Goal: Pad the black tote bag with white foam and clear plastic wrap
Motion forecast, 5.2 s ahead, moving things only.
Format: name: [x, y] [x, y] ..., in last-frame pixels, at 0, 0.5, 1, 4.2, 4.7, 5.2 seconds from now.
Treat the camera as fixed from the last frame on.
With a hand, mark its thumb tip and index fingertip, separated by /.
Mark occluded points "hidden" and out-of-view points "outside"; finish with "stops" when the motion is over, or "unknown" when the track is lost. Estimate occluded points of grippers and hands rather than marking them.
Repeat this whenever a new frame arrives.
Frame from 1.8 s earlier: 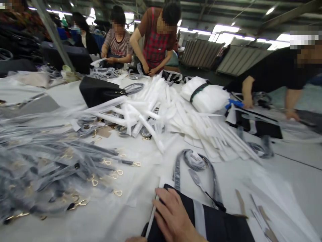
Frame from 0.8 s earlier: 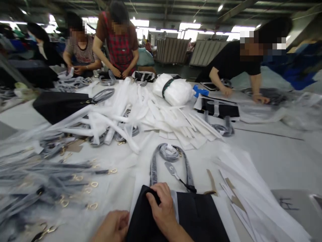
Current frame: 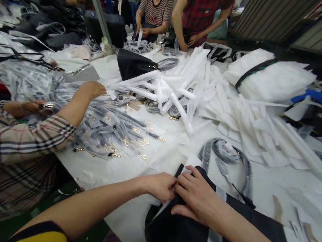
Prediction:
black tote bag: [216, 218] [218, 211] [231, 218] outside outside outside
white foam strip: [176, 188] [183, 185] [186, 182] hidden hidden hidden
white foam strip: [291, 235] [291, 235] [291, 235] outside outside outside
left hand: [170, 197]/[170, 197] [169, 205]/[166, 206] [182, 189]/[176, 192] unknown
right hand: [169, 213]/[177, 194] [175, 219]/[182, 206] [179, 222]/[182, 206] outside outside outside

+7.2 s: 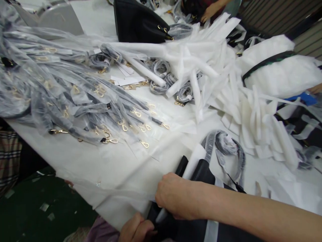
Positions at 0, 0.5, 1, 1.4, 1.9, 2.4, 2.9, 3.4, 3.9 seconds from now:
black tote bag: [211, 215] [224, 209] [228, 229] [230, 238] [222, 228] [226, 225] [226, 228] [236, 240] [230, 227]
white foam strip: [185, 178] [193, 176] [184, 180] [189, 186] [193, 182] [188, 191] [184, 188] [187, 186] [183, 175]
right hand: [171, 212]/[166, 210] [168, 216]/[168, 212] [179, 211]/[178, 188] [184, 229]/[186, 210] [166, 235]/[173, 236] [171, 231]/[175, 234] [168, 237]/[169, 217] outside/[181, 212] [181, 203]/[176, 188]

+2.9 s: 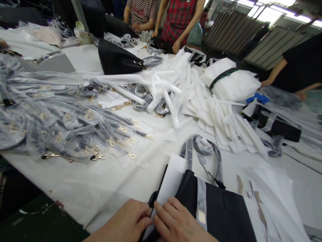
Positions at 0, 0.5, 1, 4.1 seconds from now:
black tote bag: [201, 215] [208, 222] [208, 216] [202, 214]
white foam strip: [167, 188] [167, 184] [165, 176] hidden
left hand: [146, 219]/[148, 223] [156, 234]/[160, 206] [160, 220]/[158, 197] [164, 183]/[159, 174]
right hand: [154, 236]/[155, 217] [167, 237]/[160, 206] [164, 202]/[159, 189] [245, 234]/[260, 226]

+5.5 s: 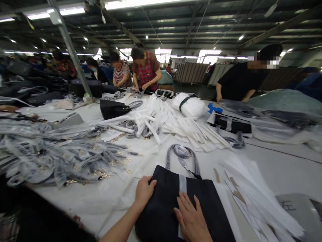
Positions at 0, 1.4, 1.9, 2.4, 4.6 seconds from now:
black tote bag: [184, 207] [184, 200] stops
clear plastic wrap strip: hidden [123, 203] [130, 201] [163, 199] hidden
left hand: [154, 180]/[153, 177] [136, 194]/[137, 197] [119, 191]/[126, 187] [180, 202]/[178, 190] unknown

